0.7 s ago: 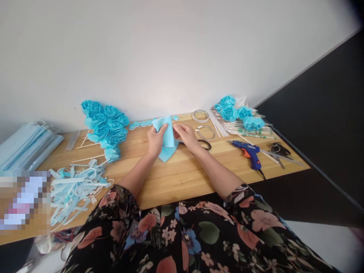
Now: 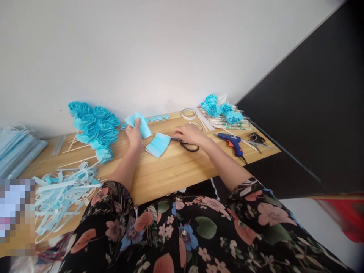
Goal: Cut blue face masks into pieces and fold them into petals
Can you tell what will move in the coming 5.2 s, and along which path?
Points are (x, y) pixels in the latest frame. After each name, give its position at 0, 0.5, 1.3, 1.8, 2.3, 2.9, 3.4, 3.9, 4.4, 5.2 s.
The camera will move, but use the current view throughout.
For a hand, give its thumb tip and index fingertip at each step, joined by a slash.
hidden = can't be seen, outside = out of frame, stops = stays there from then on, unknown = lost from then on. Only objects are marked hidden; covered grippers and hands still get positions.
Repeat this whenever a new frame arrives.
black-handled scissors: (187, 144) (188, 140) (163, 151) (159, 152) (157, 147) (164, 131) (168, 134) stops
layered blue and white mask piece: (139, 124) (139, 125) (138, 124) (137, 121) (139, 121) (146, 108) (152, 113) stops
left hand: (139, 117)/(138, 121) (140, 119)/(137, 123) (137, 117)/(137, 122) (136, 115)/(136, 119) (138, 114)/(139, 118) (145, 100)/(146, 109) (150, 105)/(150, 114) stops
right hand: (175, 136)/(175, 138) (190, 143)/(189, 133) (166, 139)/(156, 146) (158, 145)/(150, 150) (155, 137)/(147, 144) (163, 123)/(153, 128) (167, 126)/(157, 131) (166, 127)/(158, 133) (164, 127)/(157, 134) (165, 127)/(157, 131)

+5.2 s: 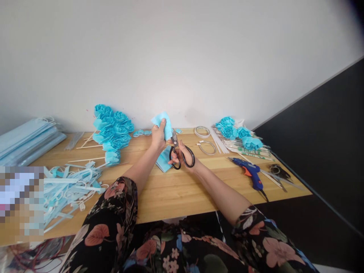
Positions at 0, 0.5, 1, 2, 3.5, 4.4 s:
right hand: (178, 140)/(168, 143) (180, 138)/(171, 142) (178, 138)/(175, 150) (179, 138)/(175, 149) (181, 138)/(176, 142) (179, 139)/(173, 141)

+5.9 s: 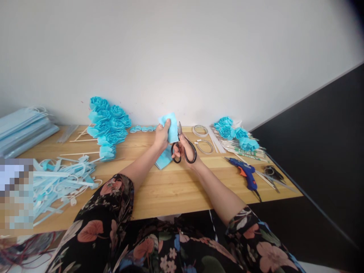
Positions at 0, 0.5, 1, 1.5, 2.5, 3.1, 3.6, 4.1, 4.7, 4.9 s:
right hand: (181, 135)/(175, 139) (181, 135)/(172, 131) (180, 135)/(173, 132) (183, 134)/(171, 139) (184, 133)/(176, 138) (183, 134)/(176, 134) (183, 134)/(177, 138) (182, 134)/(176, 137) (185, 133)/(174, 139) (184, 133)/(173, 132)

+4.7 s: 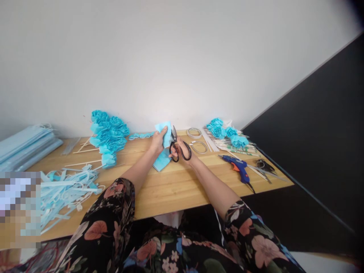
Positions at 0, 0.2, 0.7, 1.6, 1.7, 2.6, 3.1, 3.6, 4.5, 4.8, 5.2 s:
left hand: (168, 126)/(167, 132) (167, 126)/(166, 132) (168, 126)/(167, 133) (170, 128)/(170, 135) (170, 128)/(169, 134) (172, 128)/(170, 135) (172, 128)/(170, 135) (170, 127)/(168, 134) (170, 126)/(169, 133) (170, 127)/(170, 134) (174, 129)/(175, 134)
right hand: (178, 136)/(170, 143) (177, 136)/(168, 136) (177, 136)/(169, 135) (178, 136)/(172, 140) (177, 136)/(172, 141) (177, 136)/(173, 144) (178, 134)/(173, 141) (176, 133)/(172, 139) (177, 134)/(173, 131) stops

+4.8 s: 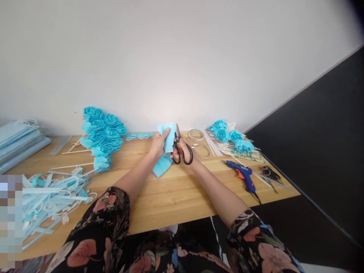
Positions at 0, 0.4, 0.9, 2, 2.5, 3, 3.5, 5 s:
black-handled scissors: (181, 146) (184, 146) (184, 146) (188, 155) (199, 160) stops
layered blue and white mask piece: (168, 136) (171, 138) (171, 137) (170, 136) (180, 152) (186, 137) (186, 137) (183, 137)
left hand: (171, 128)/(170, 135) (176, 131)/(176, 136) (176, 131)/(177, 136) (174, 128)/(170, 133) (188, 143)/(179, 146) (180, 134)/(173, 138) (180, 132)/(172, 138) (177, 129)/(169, 138)
right hand: (181, 137)/(171, 134) (184, 136)/(173, 133) (182, 136)/(175, 132) (189, 145)/(184, 143) (183, 137)/(184, 138) (197, 129)/(198, 128) (201, 129)/(199, 136) (194, 132)/(200, 141)

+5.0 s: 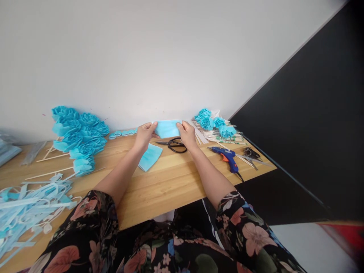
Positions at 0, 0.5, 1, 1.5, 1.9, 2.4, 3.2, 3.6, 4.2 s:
layered blue and white mask piece: (168, 129) (173, 124) (183, 124) (175, 125) (152, 132) (143, 136) (155, 144) (155, 142) (155, 140)
thin blue mask fabric square: hidden (155, 128) (134, 121) (131, 150) (121, 151) stops
left hand: (160, 121)/(153, 131) (152, 118)/(149, 128) (130, 109)/(129, 120) (136, 136)/(137, 141) (152, 130)/(153, 134) (143, 128)/(142, 131) (149, 135)/(157, 143) (154, 138)/(156, 140) (152, 137)/(156, 138)
right hand: (178, 123)/(185, 131) (183, 120)/(190, 129) (184, 121)/(189, 127) (177, 123)/(179, 127) (157, 140)/(150, 139) (151, 145)/(148, 147) (157, 138)/(156, 141) (158, 136)/(156, 132) (159, 134)/(161, 138)

